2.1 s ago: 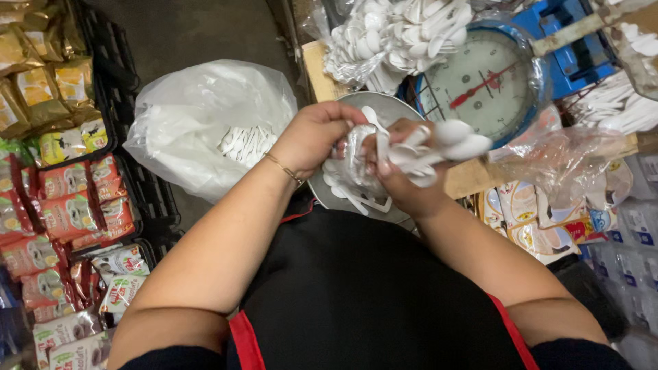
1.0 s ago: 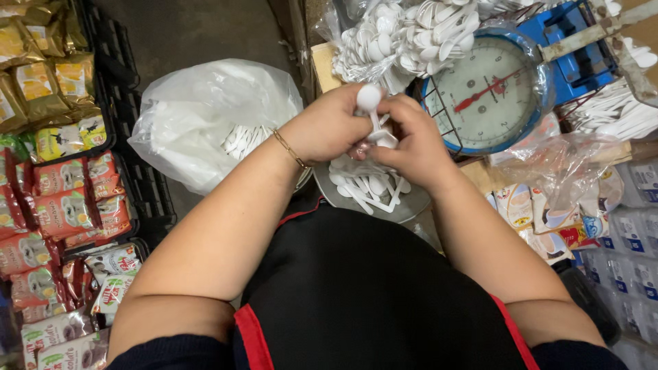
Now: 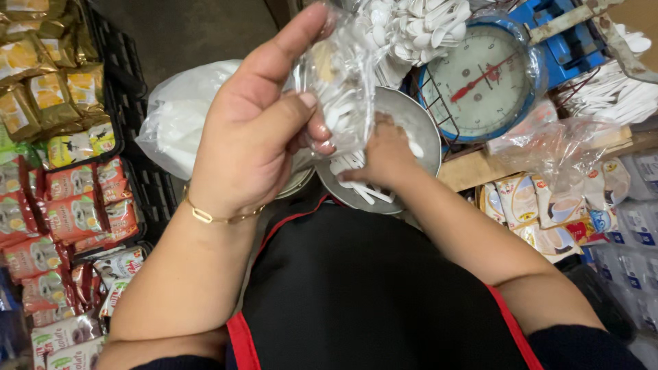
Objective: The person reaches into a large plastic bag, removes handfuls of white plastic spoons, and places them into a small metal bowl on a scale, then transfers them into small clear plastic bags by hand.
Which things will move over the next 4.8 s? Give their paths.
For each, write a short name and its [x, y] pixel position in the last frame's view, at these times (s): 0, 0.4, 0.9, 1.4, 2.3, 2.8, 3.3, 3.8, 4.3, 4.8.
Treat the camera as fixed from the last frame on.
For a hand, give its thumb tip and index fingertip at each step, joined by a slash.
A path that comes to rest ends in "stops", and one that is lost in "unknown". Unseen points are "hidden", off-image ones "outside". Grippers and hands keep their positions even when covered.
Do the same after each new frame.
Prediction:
small clear plastic bag: [339, 98] [347, 123] [364, 148] [391, 135] [371, 163] [379, 164] [375, 161] [380, 158] [391, 162] [385, 140]
handful of white plastic spoons: [370, 166] [381, 145] [444, 111] [483, 146] [387, 151] [390, 144] [375, 159] hidden hidden hidden
left hand: [311, 104]/[317, 20] [323, 113]/[334, 49] [345, 161]/[359, 111] [380, 147]/[394, 91] [362, 164]/[381, 117] [366, 165]/[384, 108] [363, 163]/[385, 108] [362, 169]/[391, 121] [368, 172]/[399, 134] [326, 141]/[336, 121]
right hand: [344, 180]/[363, 115] [360, 154]/[363, 131] [417, 122]/[429, 99] [431, 136]/[469, 108] [370, 175]/[370, 133] [384, 145]/[384, 134] [379, 163]/[377, 151] [393, 155]/[400, 145] [387, 170]/[399, 124] [429, 160]/[444, 147]

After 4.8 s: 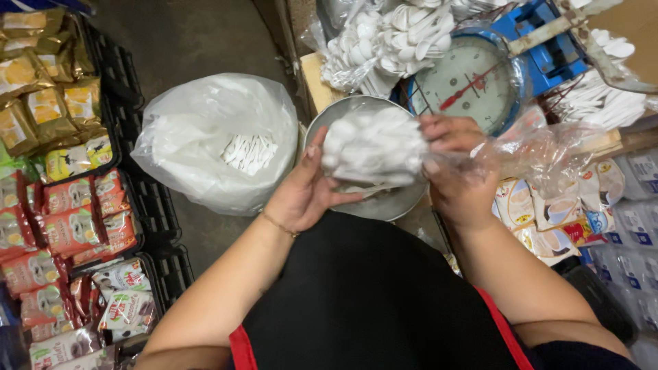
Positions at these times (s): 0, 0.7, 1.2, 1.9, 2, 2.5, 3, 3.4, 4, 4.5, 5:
small clear plastic bag: [376, 147] [359, 155] [359, 150] [366, 158] [359, 159] [362, 151] [358, 152] [354, 155] [357, 166] [359, 170] [364, 177]
left hand: [319, 149]/[329, 130] [336, 175]/[307, 116] [351, 184]/[293, 122] [352, 176]/[308, 115] [350, 170]/[304, 116] [351, 173]/[307, 117] [349, 174]/[301, 117] [343, 162]/[304, 114] [346, 161]/[323, 131] [338, 156]/[331, 131] [335, 158]/[335, 144]
right hand: [419, 165]/[434, 151] [407, 183]/[399, 142] [423, 173]/[397, 130] [426, 175]/[420, 124] [376, 206]/[387, 152] [398, 167]/[406, 125] [398, 163]/[415, 121] [390, 195]/[385, 137] [395, 173]/[385, 147] [385, 187]/[386, 148] [376, 203]/[377, 161]

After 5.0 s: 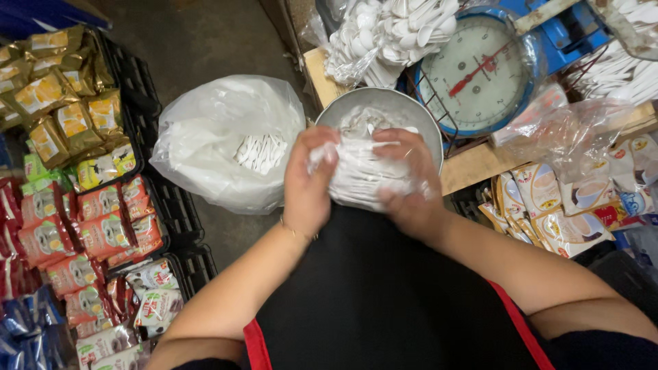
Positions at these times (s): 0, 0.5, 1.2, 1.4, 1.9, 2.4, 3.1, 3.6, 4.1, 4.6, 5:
small clear plastic bag: [364, 173] [364, 162] [335, 147] [327, 130] [331, 116] [355, 138] [354, 143] [358, 157] [353, 166] [364, 175] [355, 174]
handful of white plastic spoons: hidden hidden [392, 154] [376, 157] [371, 173] [393, 132] [399, 124] [393, 191] [554, 190] [438, 186] [407, 169]
left hand: [334, 155]/[334, 140] [350, 150]/[351, 129] [321, 124]/[331, 111] [319, 98]/[319, 89] [325, 81]/[330, 75] [338, 110]/[341, 97] [334, 144]/[334, 119] [334, 156]/[341, 142] [323, 175]/[357, 144] [342, 204]/[372, 137] [343, 188]/[372, 128]
right hand: [377, 198]/[376, 156] [377, 143]/[368, 133] [399, 119]/[389, 102] [389, 184]/[362, 149] [382, 177]/[370, 168] [396, 146]/[403, 122] [395, 144]/[400, 121] [385, 187]/[380, 159] [475, 201]/[473, 165] [391, 189]/[394, 176] [366, 174]/[372, 158]

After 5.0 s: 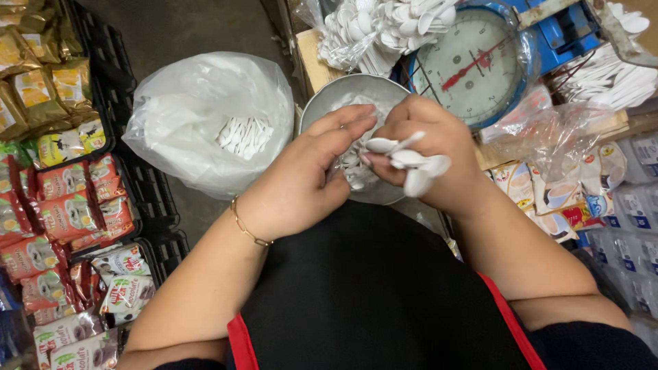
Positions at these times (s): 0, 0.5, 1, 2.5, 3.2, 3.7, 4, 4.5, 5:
small clear plastic bag: [356, 162] [355, 165] [362, 168] [362, 159] [372, 159] [362, 165] [362, 150] [350, 153] [354, 139]
handful of white plastic spoons: [409, 160] [373, 155] [377, 149] hidden hidden hidden hidden hidden hidden
left hand: [341, 176]/[377, 116] [360, 162]/[376, 108] [359, 164]/[387, 111] [352, 166]/[385, 119] [359, 175]/[390, 113] [355, 160]/[383, 107] [334, 146]/[363, 88] [323, 131]/[345, 84] [329, 155]/[336, 139]
right hand: [366, 164]/[374, 148] [365, 170]/[361, 144] [365, 167]/[364, 149] [379, 171]/[386, 166] [377, 166]/[390, 161] [360, 165]/[366, 161] [390, 156]/[391, 126] [360, 192]/[348, 143] [380, 172]/[367, 136]

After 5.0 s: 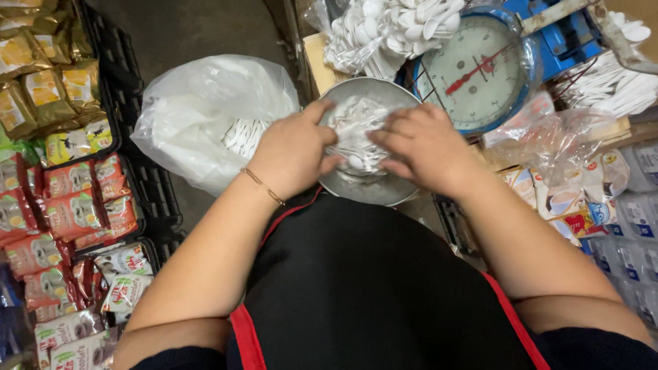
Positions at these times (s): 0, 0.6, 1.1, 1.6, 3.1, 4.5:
small clear plastic bag: [358, 139] [361, 138] [374, 133] [368, 144] [372, 134] [355, 203]
left hand: [334, 154]/[340, 138] [324, 132]/[314, 125] [329, 128]/[318, 121] [369, 160]/[369, 101] [348, 100]/[340, 90] [373, 185]/[384, 165]
right hand: [384, 171]/[371, 135] [417, 133]/[422, 121] [448, 138]/[465, 129] [382, 160]/[376, 106] [419, 114]/[432, 73] [323, 196]/[330, 180]

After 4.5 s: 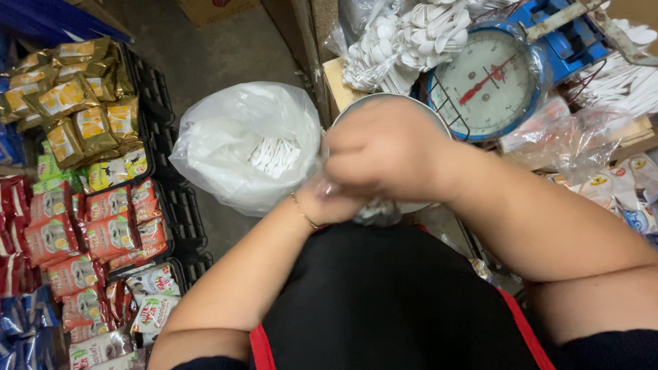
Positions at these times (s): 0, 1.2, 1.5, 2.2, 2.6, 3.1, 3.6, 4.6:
small clear plastic bag: [370, 206] [344, 150] [411, 103] [358, 164] [397, 153] [400, 190] [393, 188] [291, 244]
left hand: [387, 190]/[397, 171] [335, 159]/[330, 146] [356, 125]/[355, 120] [339, 144]/[342, 129] [385, 143]/[389, 129] [392, 178]/[396, 183] [388, 172]/[389, 170] [279, 269]/[289, 213]
right hand: [341, 195]/[347, 180] [387, 150]/[392, 157] [395, 184]/[384, 202] [353, 146]/[352, 137] [387, 143]/[403, 125] [404, 140]/[411, 131] [392, 179]/[395, 177] [355, 185]/[352, 151]

